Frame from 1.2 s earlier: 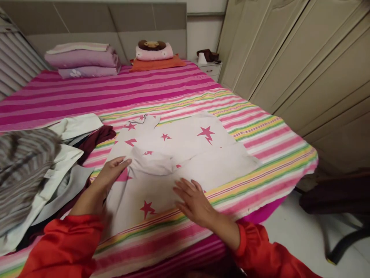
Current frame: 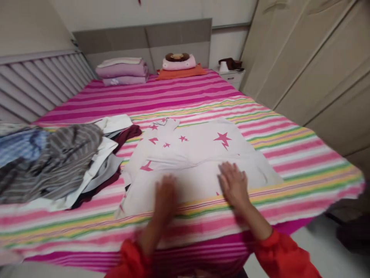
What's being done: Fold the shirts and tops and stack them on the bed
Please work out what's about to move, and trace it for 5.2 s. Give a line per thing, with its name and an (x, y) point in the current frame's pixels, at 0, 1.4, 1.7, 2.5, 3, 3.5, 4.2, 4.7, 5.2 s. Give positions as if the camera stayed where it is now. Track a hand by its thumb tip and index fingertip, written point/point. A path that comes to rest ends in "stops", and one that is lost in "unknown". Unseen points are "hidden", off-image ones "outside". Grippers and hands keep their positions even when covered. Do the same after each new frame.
white T-shirt with pink stars: (191, 162) (195, 159) (194, 159) (196, 161) (195, 160) (190, 157) (190, 157) (190, 156) (190, 147)
left hand: (170, 190)/(174, 178) (163, 146)/(162, 146) (156, 195)/(158, 194) (186, 181)/(184, 164) (183, 183)/(187, 179) (173, 178)/(174, 166) (152, 151)/(149, 144) (155, 136)/(143, 130) (155, 123)/(153, 124)
right hand: (224, 174)/(224, 165) (224, 160)/(224, 154) (224, 160)/(224, 154) (224, 161)/(224, 154) (189, 174)/(185, 177) (188, 176)/(184, 165) (224, 131)/(225, 128) unknown

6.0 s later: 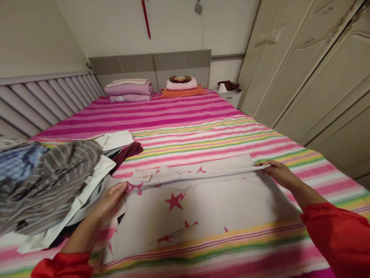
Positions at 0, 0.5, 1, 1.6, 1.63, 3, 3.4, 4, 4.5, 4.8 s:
white T-shirt with pink stars: (199, 201) (200, 203) (200, 201) (199, 200) (199, 200) (202, 198) (194, 201) stops
left hand: (130, 182)/(132, 187) (140, 218)/(141, 205) (137, 210)/(142, 202) (135, 191)/(136, 200) (136, 191)/(136, 201) (164, 183)/(167, 173) (173, 190)/(171, 178) (169, 192)/(166, 179) (181, 211)/(178, 194) (180, 210)/(179, 194)
right hand: (260, 169)/(264, 166) (251, 176)/(251, 176) (168, 183)/(171, 181) (180, 184)/(183, 190) (180, 184)/(183, 190) (182, 179)/(182, 187) (183, 183)/(183, 173) (262, 171)/(263, 168) (251, 169)/(257, 171) (251, 165)/(253, 168)

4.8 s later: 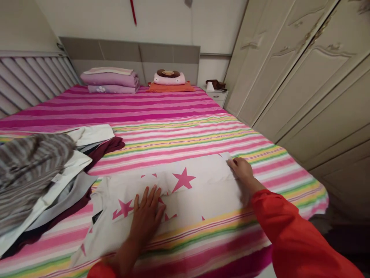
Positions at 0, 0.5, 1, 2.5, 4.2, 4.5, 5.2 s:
white T-shirt with pink stars: (176, 197) (178, 197) (177, 198) (177, 198) (174, 198) (162, 204) (150, 206)
left hand: (161, 205)/(160, 189) (160, 206)/(160, 189) (161, 205)/(161, 189) (124, 191)/(122, 180) (158, 198)/(158, 185) stops
right hand: (229, 159)/(231, 163) (226, 152)/(229, 153) (200, 160)/(201, 152) (178, 187)/(179, 176) (232, 168)/(233, 170) (210, 165)/(209, 167) (172, 200)/(171, 186)

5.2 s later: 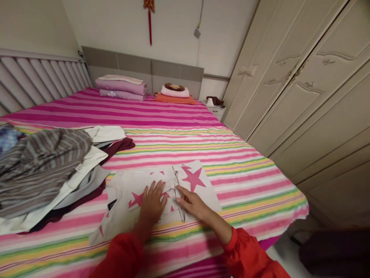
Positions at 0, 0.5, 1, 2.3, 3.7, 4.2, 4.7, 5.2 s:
white T-shirt with pink stars: (162, 196) (166, 194) (166, 194) (166, 194) (184, 191) (184, 193) (184, 192) (182, 190)
left hand: (164, 194)/(165, 183) (163, 192)/(164, 182) (192, 178)/(193, 170) (158, 207)/(157, 194) (162, 177)/(167, 180) (158, 228)/(158, 205) (143, 231)/(156, 214) (173, 204)/(172, 189)
right hand: (179, 195)/(177, 184) (183, 198)/(180, 186) (200, 198)/(202, 185) (200, 199)/(201, 188) (165, 181)/(157, 189) (170, 197)/(160, 193) (166, 207)/(164, 201) (149, 189)/(144, 180)

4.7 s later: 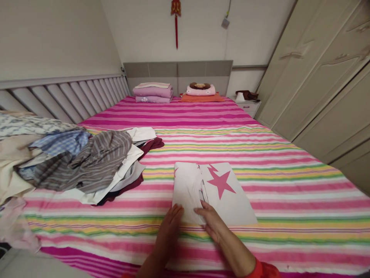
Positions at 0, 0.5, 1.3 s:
left hand: (172, 223)/(184, 210) (200, 203)/(199, 188) (200, 225)/(204, 210)
right hand: (194, 204)/(192, 198) (178, 186)/(173, 176) (177, 171)/(178, 164)

